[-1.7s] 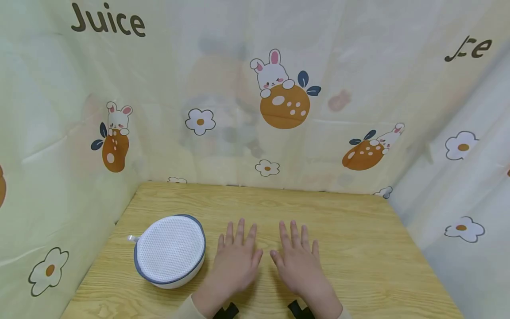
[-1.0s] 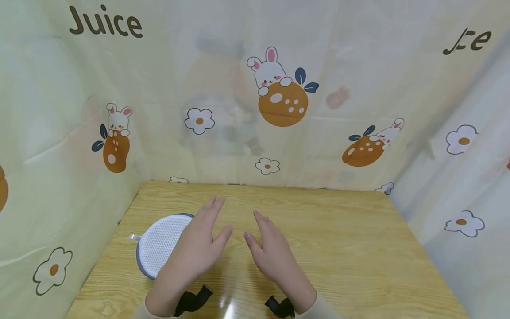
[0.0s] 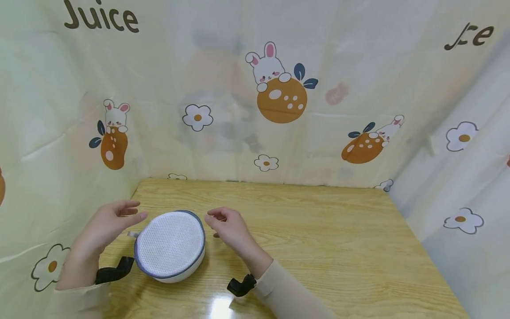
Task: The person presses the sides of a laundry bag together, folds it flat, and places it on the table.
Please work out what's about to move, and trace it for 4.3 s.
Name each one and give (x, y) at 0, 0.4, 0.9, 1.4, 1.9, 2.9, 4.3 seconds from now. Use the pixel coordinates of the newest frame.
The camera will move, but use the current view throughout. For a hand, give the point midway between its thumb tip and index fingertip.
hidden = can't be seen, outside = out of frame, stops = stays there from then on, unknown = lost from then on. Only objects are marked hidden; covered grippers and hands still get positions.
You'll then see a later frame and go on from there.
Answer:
left hand: (157, 206) (166, 217) (174, 222) (175, 225) (173, 223) (167, 236) (163, 240)
right hand: (216, 213) (207, 218) (207, 220) (206, 222) (207, 222) (208, 233) (209, 235)

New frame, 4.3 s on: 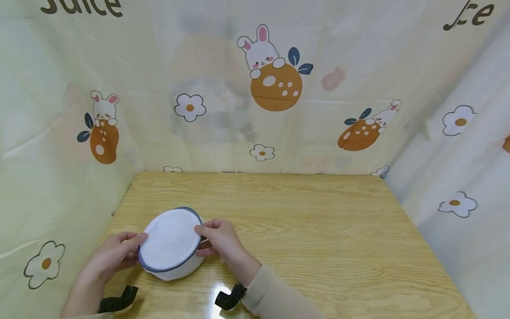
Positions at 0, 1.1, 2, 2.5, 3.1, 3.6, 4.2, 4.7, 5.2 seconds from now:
left hand: (159, 234) (169, 242) (166, 249) (169, 250) (170, 246) (165, 246) (150, 218) (181, 224) (187, 230)
right hand: (205, 228) (201, 236) (200, 240) (196, 244) (197, 245) (200, 243) (213, 219) (188, 230) (191, 233)

